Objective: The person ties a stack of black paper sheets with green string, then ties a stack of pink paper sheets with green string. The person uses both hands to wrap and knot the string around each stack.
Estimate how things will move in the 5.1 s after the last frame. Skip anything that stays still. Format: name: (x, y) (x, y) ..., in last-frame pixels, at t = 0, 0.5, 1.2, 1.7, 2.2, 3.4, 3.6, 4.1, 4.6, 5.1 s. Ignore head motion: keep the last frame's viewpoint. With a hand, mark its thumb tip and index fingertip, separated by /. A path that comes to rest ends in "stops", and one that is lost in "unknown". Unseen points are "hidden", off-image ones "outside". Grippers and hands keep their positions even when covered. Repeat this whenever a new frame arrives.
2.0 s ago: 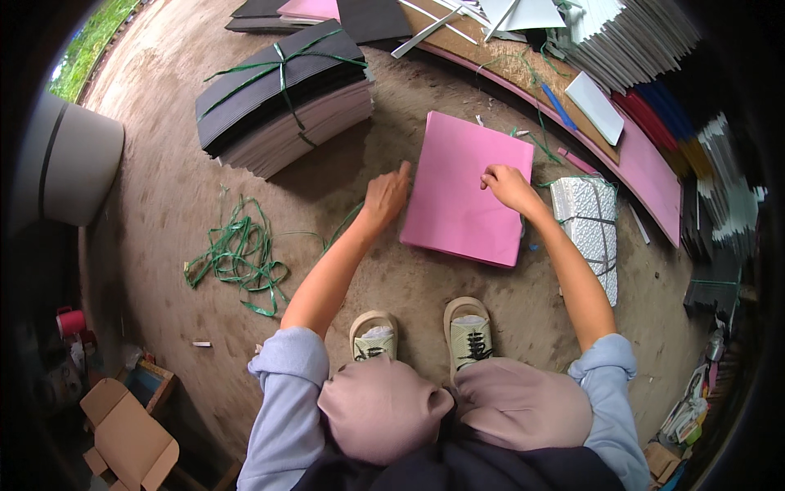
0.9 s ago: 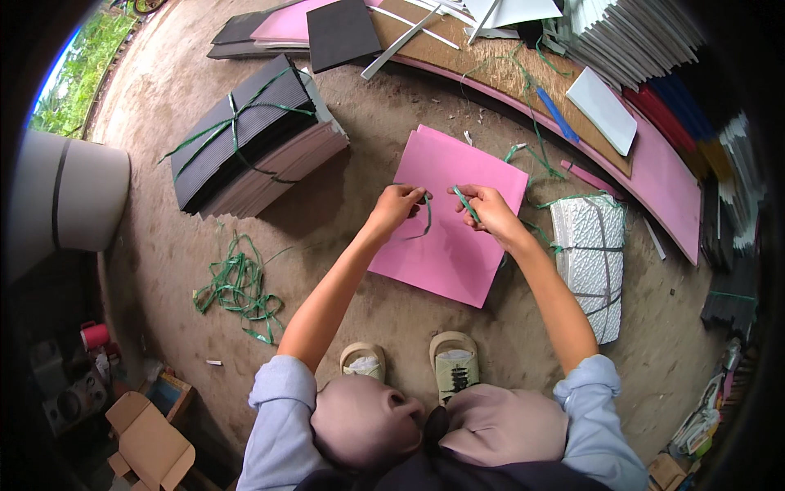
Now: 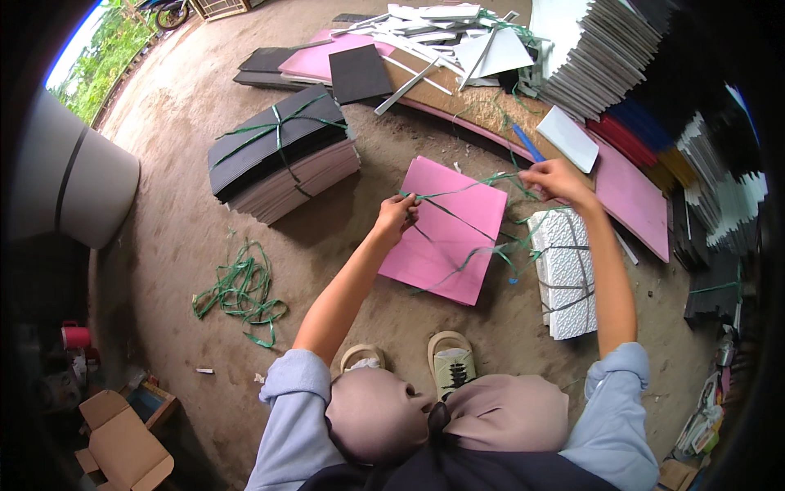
stack of pink sheets: (444, 231) (444, 231) (439, 232) (430, 240) (413, 234) (418, 232) (418, 232) (414, 235) (420, 244) (417, 243)
green string: (456, 196) (445, 234) (438, 223) (435, 226) (417, 221) (420, 212) (426, 213) (412, 215) (420, 237) (420, 235)
left hand: (414, 194)/(416, 200) (420, 197)/(422, 205) (397, 258)/(400, 265) (379, 231)/(381, 238) (364, 229)/(358, 231) (370, 222)/(366, 223) (377, 221)/(374, 225) (369, 228)/(364, 231) (356, 237)/(352, 241) (349, 245)/(339, 244)
right hand: (519, 176)/(522, 185) (466, 209)/(475, 184) (454, 201)/(451, 194) (461, 210)/(461, 205) (453, 225)/(456, 221) (456, 205)/(458, 202) (460, 206)/(463, 202) (461, 218)/(463, 218) (466, 230)/(468, 229) (488, 234)/(489, 239)

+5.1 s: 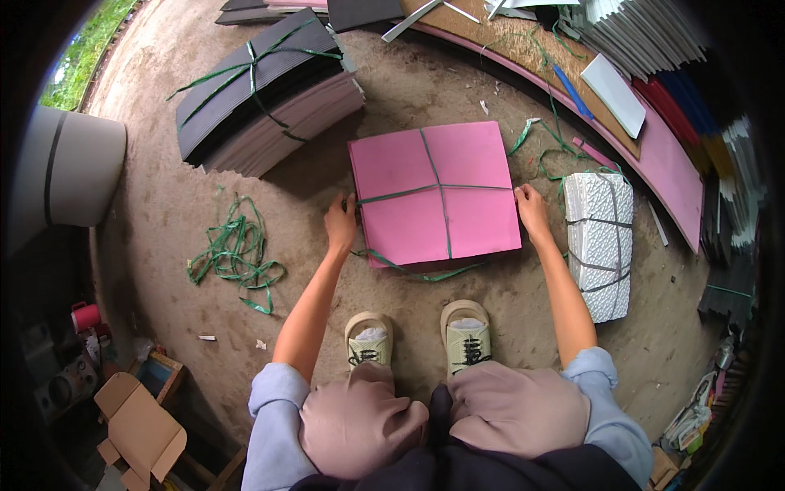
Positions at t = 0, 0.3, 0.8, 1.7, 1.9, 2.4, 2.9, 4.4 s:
stack of pink sheets: (435, 194) (439, 195) (447, 193) (441, 201) (447, 202) (444, 198) (435, 170) (446, 190)
green string: (439, 185) (444, 186) (456, 183) (444, 197) (451, 198) (448, 195) (441, 174) (444, 177)
left hand: (354, 196)/(342, 193) (353, 196)/(342, 197) (379, 203)/(375, 206) (356, 198)/(352, 195) (361, 200)/(358, 197) (364, 204)/(361, 204) (344, 187)/(350, 191) (419, 174)/(418, 182)
right hand: (518, 190)/(519, 195) (518, 185)/(518, 190) (525, 188)/(523, 192) (521, 198)/(526, 206) (524, 197)/(529, 206) (521, 194)/(520, 206) (546, 171)/(542, 179) (492, 175)/(492, 175)

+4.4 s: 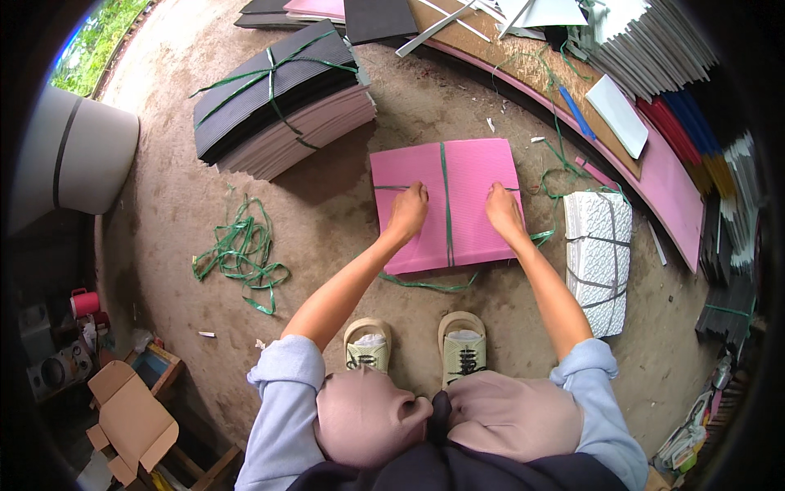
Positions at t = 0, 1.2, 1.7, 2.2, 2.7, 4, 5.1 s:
left hand: (423, 187)/(422, 195) (450, 211)/(441, 212) (445, 204)/(437, 205) (437, 188)/(425, 192) (433, 188)/(434, 199) (425, 209)/(425, 213) (449, 197)/(451, 194)
right hand: (493, 191)/(494, 191) (465, 208)/(462, 206) (450, 199)/(453, 197) (454, 199)/(451, 192) (439, 213)/(446, 193) (479, 193)/(479, 191) (471, 207)/(483, 201)

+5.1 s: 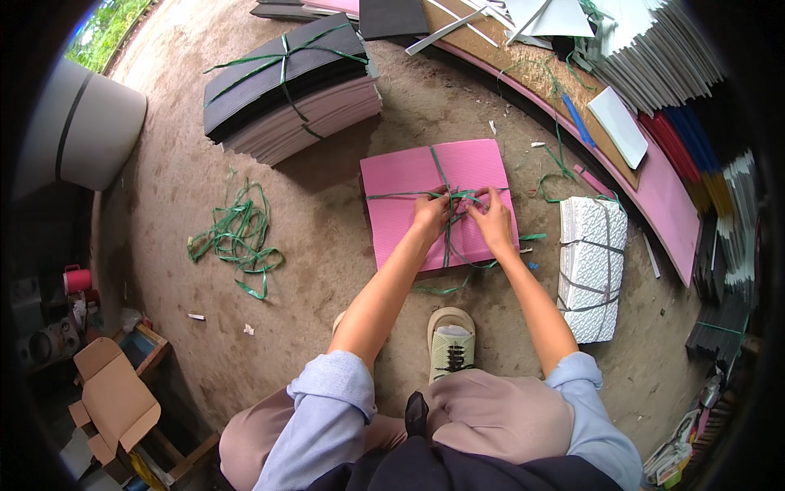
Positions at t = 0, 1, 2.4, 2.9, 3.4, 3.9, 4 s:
green string: (451, 198) (450, 210) (430, 204) (437, 200) stops
left hand: (446, 193)/(448, 191) (452, 213)/(451, 214) (402, 181)/(391, 172) (441, 202)/(435, 192) (441, 193)/(437, 184) (442, 192)/(434, 188) (421, 189)/(412, 199)
right hand: (467, 204)/(480, 198) (473, 207)/(462, 220) (435, 208)/(439, 193) (444, 204)/(452, 190) (452, 197)/(447, 194) (458, 195)/(453, 196) (482, 180)/(478, 182)

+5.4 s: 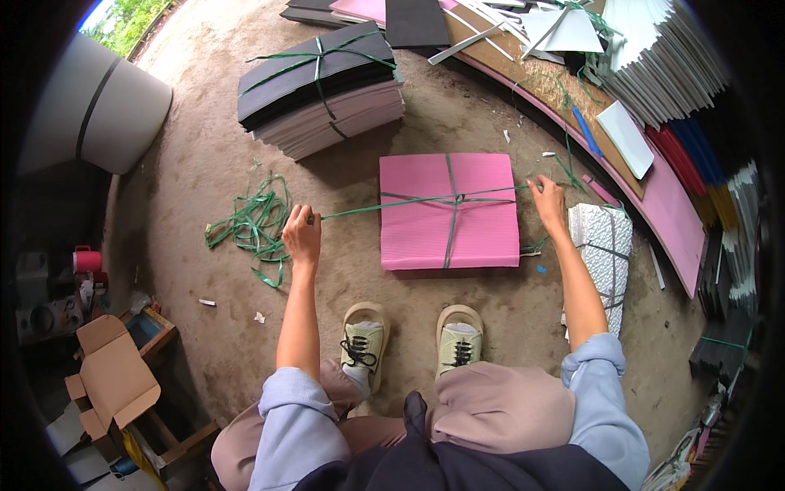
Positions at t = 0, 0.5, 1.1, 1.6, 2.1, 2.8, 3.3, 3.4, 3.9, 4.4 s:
left hand: (317, 215)/(310, 218) (450, 212)/(444, 199) (432, 206)/(424, 218) (442, 202)/(441, 221) (440, 218)/(445, 235) (451, 210)/(454, 209) (440, 205)/(448, 216) (441, 205)/(448, 218) (448, 207)/(445, 207) (440, 201)/(438, 206)
right hand: (530, 183)/(539, 180) (474, 216)/(479, 200) (468, 191)/(481, 187) (470, 190)/(485, 190) (469, 193)/(482, 195) (484, 230)/(482, 226) (459, 194)/(452, 184) (454, 206)/(449, 196) (455, 203)/(456, 190) (575, 161)/(568, 161)

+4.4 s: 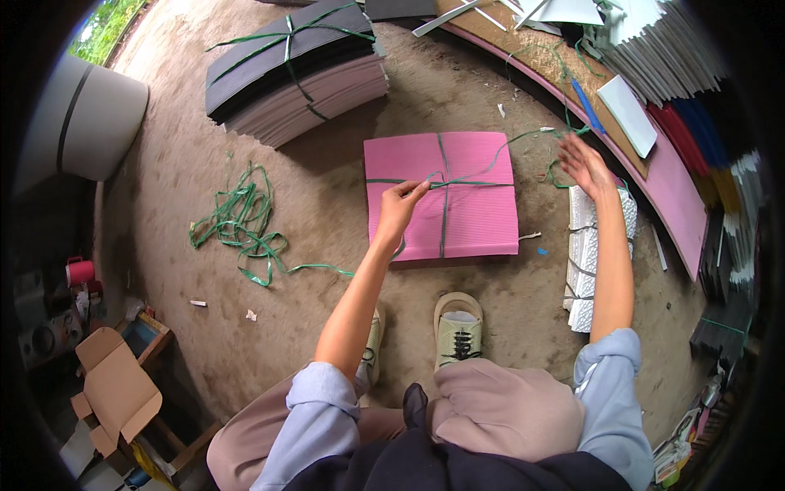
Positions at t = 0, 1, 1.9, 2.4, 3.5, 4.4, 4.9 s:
green string: (446, 183) (448, 185) (449, 191) (478, 151) (469, 161) (471, 160) (493, 96)
blue utility knife: (586, 106) (586, 106) (586, 106) (586, 106) (536, 128) (471, 190) (541, 88)
left hand: (428, 184)/(427, 188) (413, 194)/(420, 208) (435, 206)/(428, 221) (471, 118)/(467, 131) (469, 170)/(452, 168) (453, 175)/(449, 187) (495, 82)/(517, 97)
right hand: (573, 137)/(565, 136) (470, 157)/(485, 163) (467, 152)/(481, 154) (511, 157)/(520, 159) (533, 136)/(542, 131) (474, 201)/(481, 201) (504, 94)/(519, 92)

